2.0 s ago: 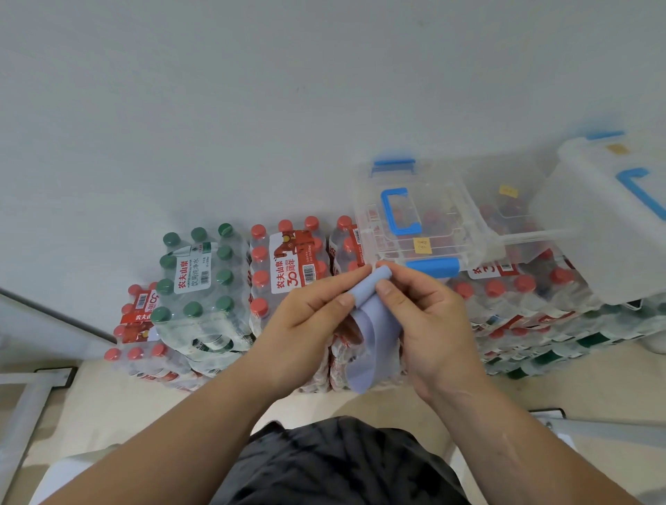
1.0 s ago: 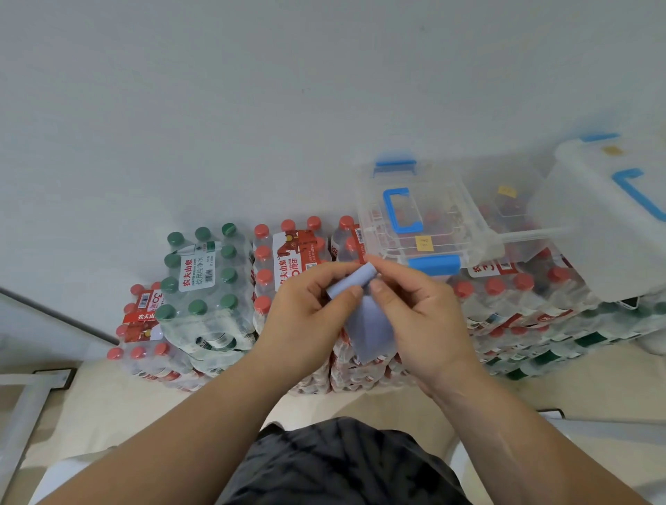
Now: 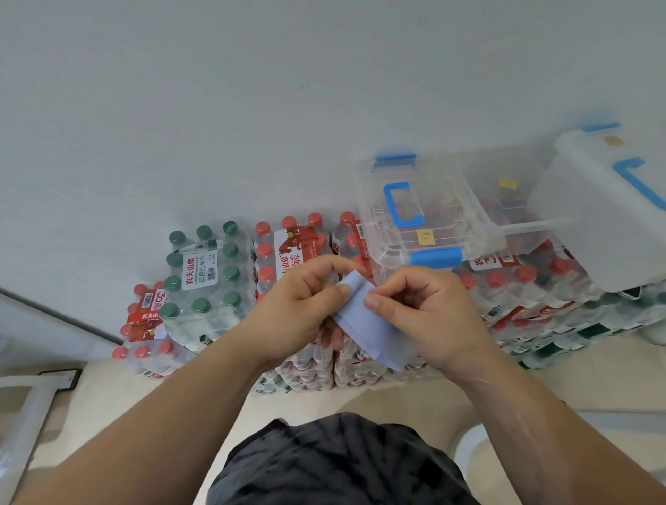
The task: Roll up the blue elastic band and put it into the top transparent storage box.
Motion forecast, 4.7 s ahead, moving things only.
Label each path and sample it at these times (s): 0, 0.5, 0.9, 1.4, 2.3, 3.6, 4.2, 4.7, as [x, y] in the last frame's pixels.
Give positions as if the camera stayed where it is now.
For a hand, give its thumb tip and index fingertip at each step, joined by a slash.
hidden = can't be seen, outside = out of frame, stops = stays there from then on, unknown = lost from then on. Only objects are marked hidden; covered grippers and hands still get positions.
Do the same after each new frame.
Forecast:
light blue elastic band: [369, 321] [381, 312] [381, 319] [385, 323] [371, 322] [390, 299] [390, 300] [375, 284]
left hand: [351, 284]/[364, 280] [357, 271]/[375, 256] [359, 276]/[362, 276] [366, 281]/[380, 273] [355, 295]/[360, 294] [369, 274]/[386, 253] [367, 267]/[381, 257] [350, 250]/[361, 241]
right hand: [367, 297]/[373, 296] [368, 308]/[396, 309] [368, 296]/[381, 297] [379, 275]/[370, 286] [374, 279]/[364, 296] [403, 255]/[403, 255] [399, 257]/[405, 252] [381, 282]/[374, 276]

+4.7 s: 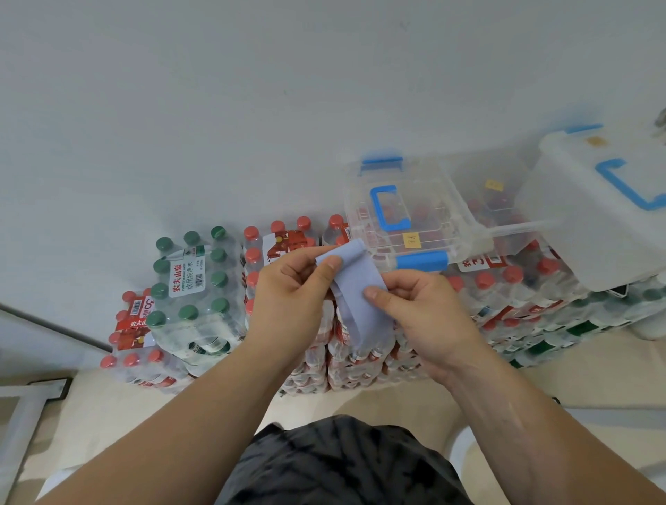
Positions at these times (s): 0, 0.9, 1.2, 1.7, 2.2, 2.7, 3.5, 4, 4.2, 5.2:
light blue elastic band: [359, 289] [364, 308] [364, 305] [370, 294] [386, 295] [380, 282] [323, 243] [313, 239] [309, 238] [354, 203]
left hand: [333, 256]/[344, 248] [351, 293]/[359, 275] [346, 275]/[352, 262] [355, 270]/[361, 256] [373, 274]/[373, 262] [366, 274]/[368, 262] [317, 224]/[340, 230] [303, 226]/[329, 231] [302, 225]/[327, 227] [373, 211]/[371, 191]
right hand: [366, 288]/[359, 282] [370, 276]/[373, 270] [368, 276]/[375, 268] [379, 266]/[381, 259] [396, 258]/[402, 258] [388, 263]/[395, 261] [334, 235]/[339, 223] [295, 252]/[317, 217] [292, 251]/[306, 220] [335, 218]/[348, 196]

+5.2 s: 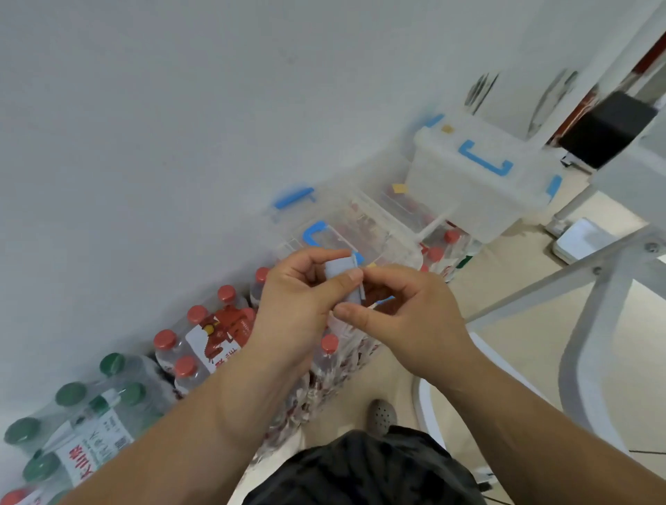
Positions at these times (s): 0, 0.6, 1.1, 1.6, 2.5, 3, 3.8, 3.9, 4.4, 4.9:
light blue elastic band: [342, 277] [506, 171] [570, 186] [568, 189] [555, 210] [557, 179] [524, 173] [523, 177] [520, 174] [452, 173]
translucent box lid with blue handle: [487, 157] [487, 157] [487, 157] [486, 160] [515, 141] [549, 81] [503, 44] stops
left hand: [357, 273]/[352, 256] [496, 164]/[498, 159] [549, 205]/[540, 187] [529, 220]/[519, 206] [553, 174]/[541, 161] [583, 75]/[565, 73] [459, 62]/outside [450, 68]/outside [483, 158]/[473, 120] [478, 172]/[449, 120]
right hand: [337, 306]/[339, 276] [493, 169]/[492, 174] [559, 190]/[563, 185] [561, 192]/[556, 183] [550, 212]/[548, 209] [551, 180]/[551, 176] [519, 171]/[520, 173] [517, 176]/[519, 177] [514, 175]/[515, 171] [451, 174]/[460, 179]

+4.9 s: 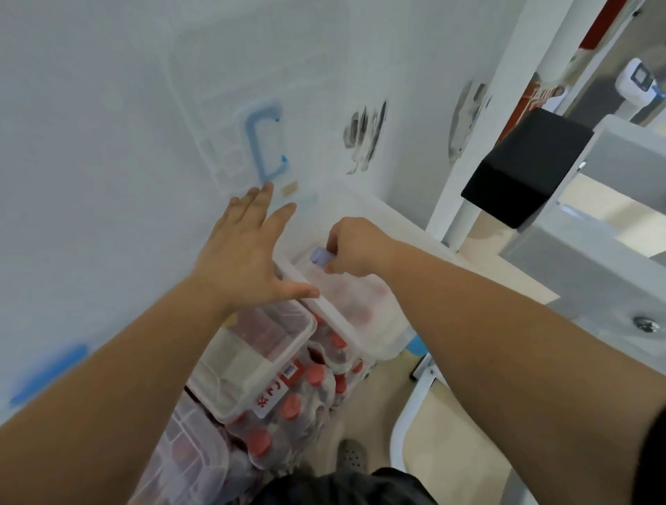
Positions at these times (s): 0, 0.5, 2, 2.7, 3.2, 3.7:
light blue elastic band: [324, 257] [296, 263] hidden hidden hidden hidden
translucent box lid with blue handle: [262, 120] [262, 120] [320, 142] [351, 254] [353, 263] [354, 250]
left hand: [320, 287]/[289, 201] [316, 286]/[283, 208] [288, 173]/[247, 141] [346, 307]/[340, 270] [381, 368]/[405, 299] [400, 337]/[405, 287]
right hand: [319, 261]/[338, 261] [297, 271]/[313, 261] [425, 246]/[403, 216] [496, 186]/[439, 206] [415, 284]/[426, 290] [427, 285]/[430, 288]

